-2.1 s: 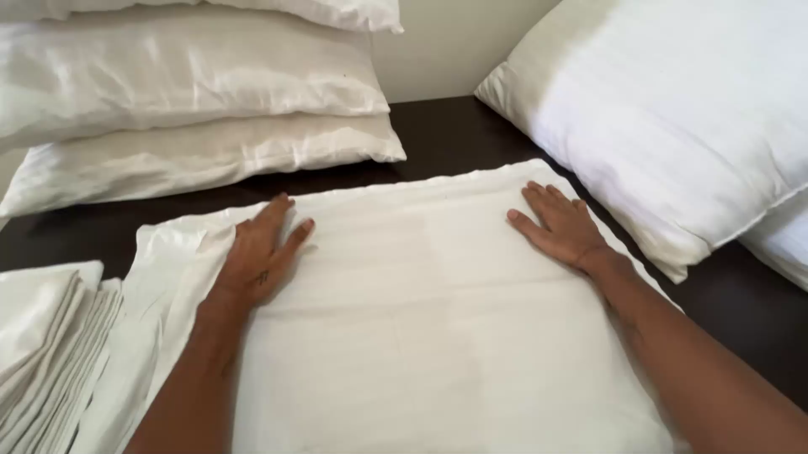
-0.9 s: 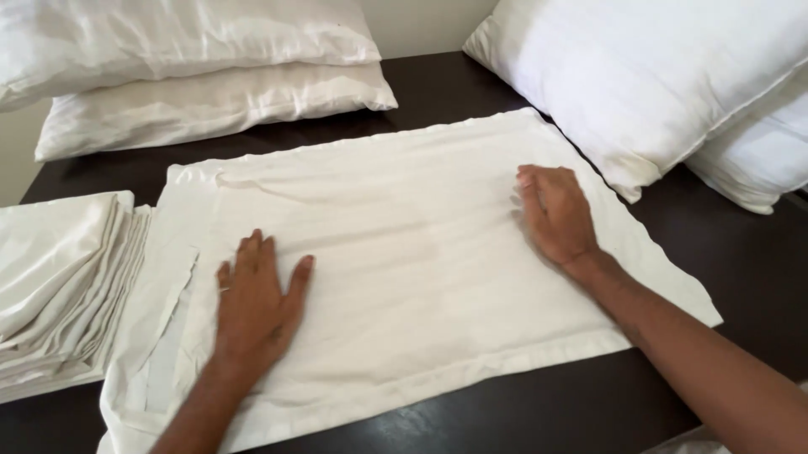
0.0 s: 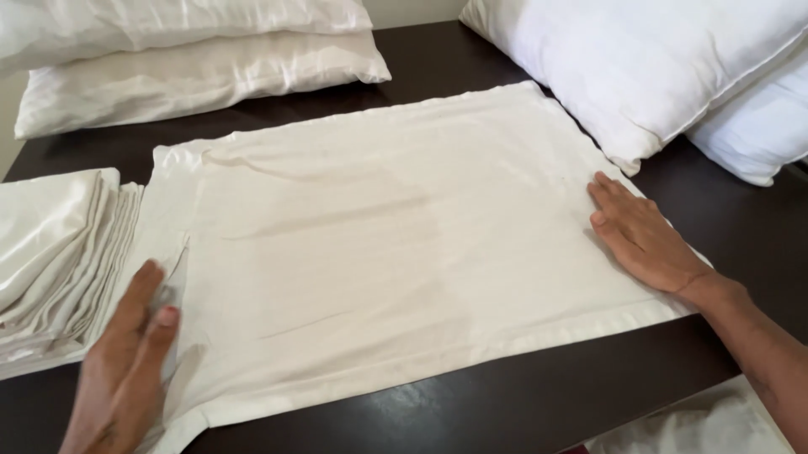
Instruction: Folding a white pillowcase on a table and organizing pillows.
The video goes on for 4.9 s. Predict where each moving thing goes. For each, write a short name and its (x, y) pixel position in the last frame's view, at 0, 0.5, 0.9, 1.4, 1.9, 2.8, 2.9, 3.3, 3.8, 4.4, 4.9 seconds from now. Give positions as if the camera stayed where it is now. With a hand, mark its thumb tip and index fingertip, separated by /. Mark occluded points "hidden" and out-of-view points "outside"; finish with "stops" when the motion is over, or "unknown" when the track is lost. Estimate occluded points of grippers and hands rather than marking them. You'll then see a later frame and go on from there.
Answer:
white pillowcase: (391, 240) (391, 240) (391, 243) (402, 229) (411, 235) (406, 221) (415, 220) (426, 219) (410, 229) (413, 236) (410, 218)
left hand: (182, 295)/(140, 268) (202, 344)/(182, 311) (396, 294)/(340, 255) (384, 285)/(339, 220) (306, 245)/(302, 158) (357, 225)/(293, 183) (361, 215)/(302, 172) (363, 198)/(320, 148) (327, 218)/(286, 171) (360, 328)/(333, 286) (327, 362)/(325, 332)
right hand: (594, 218)/(592, 179) (634, 206)/(653, 181) (577, 174)/(599, 152) (533, 156)/(543, 134) (514, 231)/(585, 254) (488, 157)/(482, 138) (495, 164)/(499, 139) (505, 191)/(534, 158) (501, 210)/(525, 172) (510, 291)/(500, 249) (527, 314)/(527, 297)

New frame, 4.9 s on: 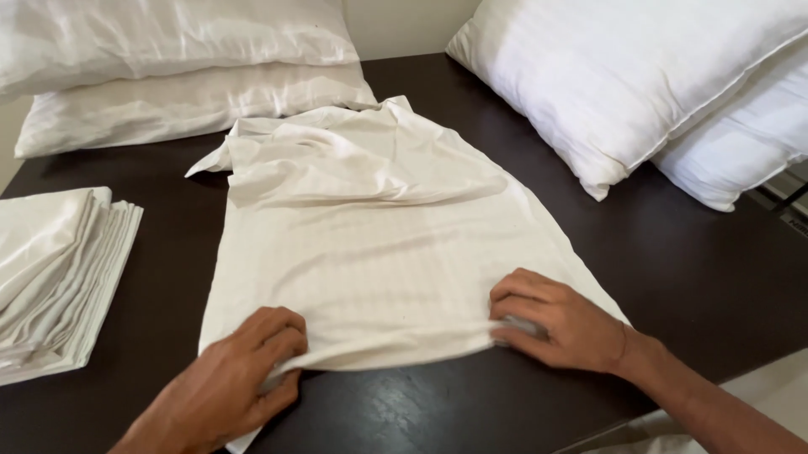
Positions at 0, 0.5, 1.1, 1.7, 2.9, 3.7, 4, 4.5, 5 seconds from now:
white pillowcase: (385, 246) (371, 261) (348, 249) (314, 189) (399, 250) (414, 233) (405, 236) (412, 240) (415, 232)
left hand: (300, 388)/(300, 358) (276, 350)/(282, 340) (220, 335)/(211, 347) (134, 150)/(166, 162) (257, 250)/(233, 223) (259, 327)/(230, 246) (241, 289)/(224, 250) (224, 190)/(214, 197) (232, 183)/(206, 184)
right hand: (497, 339)/(497, 322) (525, 306)/(518, 301) (537, 231)/(519, 237) (492, 122)/(481, 131) (384, 194)/(384, 193) (265, 181)/(268, 185) (250, 186)/(253, 180) (247, 188)/(251, 179) (251, 191)/(242, 185)

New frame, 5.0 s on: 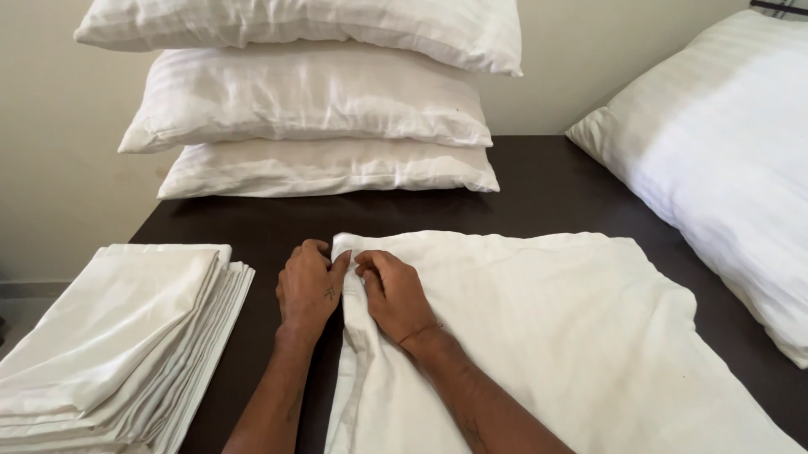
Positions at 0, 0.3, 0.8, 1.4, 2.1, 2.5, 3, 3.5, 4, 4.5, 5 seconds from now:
white pillowcase: (537, 347) (534, 354) (496, 349) (497, 346) (491, 345) (500, 352) (495, 341) (498, 348) (495, 354) (492, 364) (488, 377)
left hand: (348, 254)/(322, 249) (365, 276)/(330, 260) (345, 274)/(331, 277) (357, 284)/(353, 242) (364, 268)/(351, 236) (327, 271)/(322, 230) (332, 243)/(327, 203) (353, 305)/(330, 313) (346, 407)/(309, 405) (302, 395)/(276, 399) (287, 414)/(248, 406)
right hand: (369, 270)/(360, 261) (419, 237)/(417, 229) (621, 269)/(653, 270) (624, 281)/(646, 259) (646, 251)/(656, 228) (661, 277)/(658, 277) (664, 251)/(662, 228) (667, 274)/(683, 266) (679, 365)/(711, 372) (691, 374)/(720, 387) (705, 394)/(735, 400)

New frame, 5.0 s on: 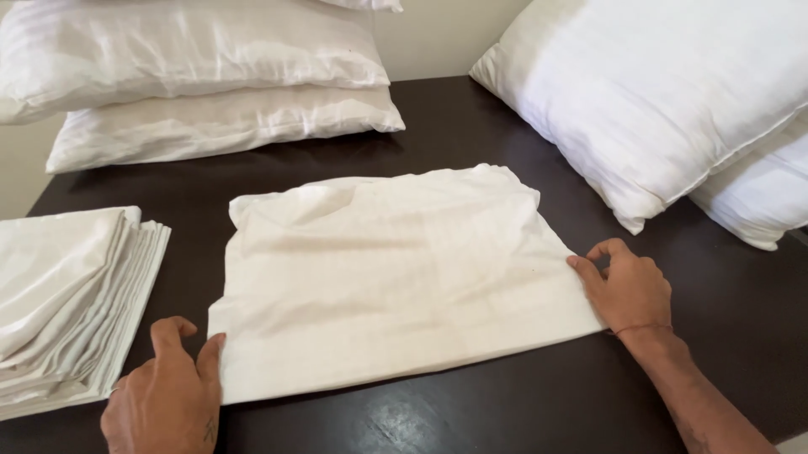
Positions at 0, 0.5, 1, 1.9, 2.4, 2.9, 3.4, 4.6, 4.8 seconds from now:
white pillowcase: (398, 277) (401, 275) (398, 140) (432, 142) (434, 251) (428, 251) (437, 235) (428, 239) (430, 240)
left hand: (216, 339)/(178, 342) (204, 402)/(211, 356) (129, 74)/(121, 62) outside (237, 146)/(230, 163) (254, 185)/(247, 164) (304, 256)/(271, 263) (291, 273)/(265, 267) (291, 275)/(264, 266)
right hand: (571, 260)/(594, 262) (611, 334)/(609, 290) (639, 76)/(641, 76) outside (579, 97)/(580, 110) (548, 137)/(550, 136) (550, 204)/(550, 202) (579, 240)/(600, 245) (578, 243)/(598, 242)

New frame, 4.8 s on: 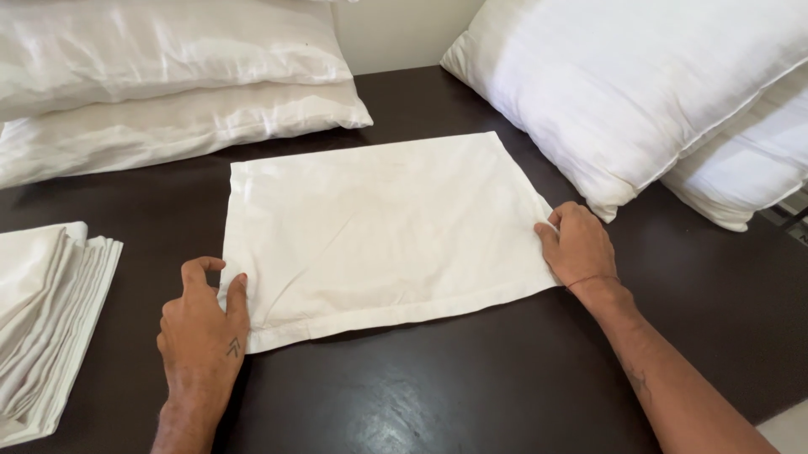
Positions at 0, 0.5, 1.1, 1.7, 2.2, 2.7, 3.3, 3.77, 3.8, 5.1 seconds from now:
white pillowcase: (385, 233) (386, 235) (385, 240) (371, 195) (380, 235) (384, 234) (391, 237) (394, 245) (395, 245) (394, 252)
left hand: (240, 280)/(211, 272) (237, 284)/(209, 270) (234, 294)/(221, 268) (168, 157)/(155, 129) (213, 276)/(202, 268) (252, 293)/(166, 270) (255, 324)/(212, 295) (212, 322)/(219, 290) (213, 326)/(222, 294) (396, 338)/(412, 316)
right hand: (535, 227)/(555, 225) (546, 219)/(564, 218) (551, 207)/(548, 223) (543, 118)/(557, 98) (557, 216)/(589, 195) (563, 224)/(603, 207) (564, 234)/(587, 207) (600, 233)/(597, 219) (598, 236)/(593, 222) (456, 350)/(444, 332)

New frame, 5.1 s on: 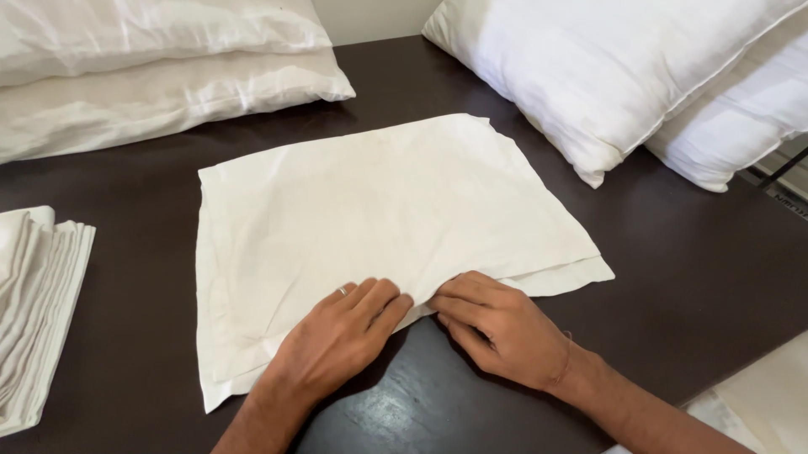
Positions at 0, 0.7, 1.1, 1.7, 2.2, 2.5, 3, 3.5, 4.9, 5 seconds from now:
white pillowcase: (379, 227) (382, 239) (386, 232) (390, 243) (385, 245) (386, 249) (387, 246) (387, 246) (391, 235) (392, 236)
left hand: (383, 313)/(399, 291) (398, 352)/(389, 326) (271, 300)/(234, 273) (236, 293)/(211, 282) (238, 289)/(173, 276) (245, 316)/(185, 276) (178, 288)/(162, 273) (216, 231)/(197, 211) (200, 197)/(198, 177) (200, 198)/(199, 178)
right hand: (444, 322)/(432, 305) (560, 278)/(569, 268) (590, 268)/(590, 263) (438, 224)/(434, 200) (411, 239)/(413, 196) (408, 246)/(413, 198) (407, 246)/(412, 198) (412, 242)/(415, 195) (232, 356)/(234, 356) (213, 378)/(227, 363)

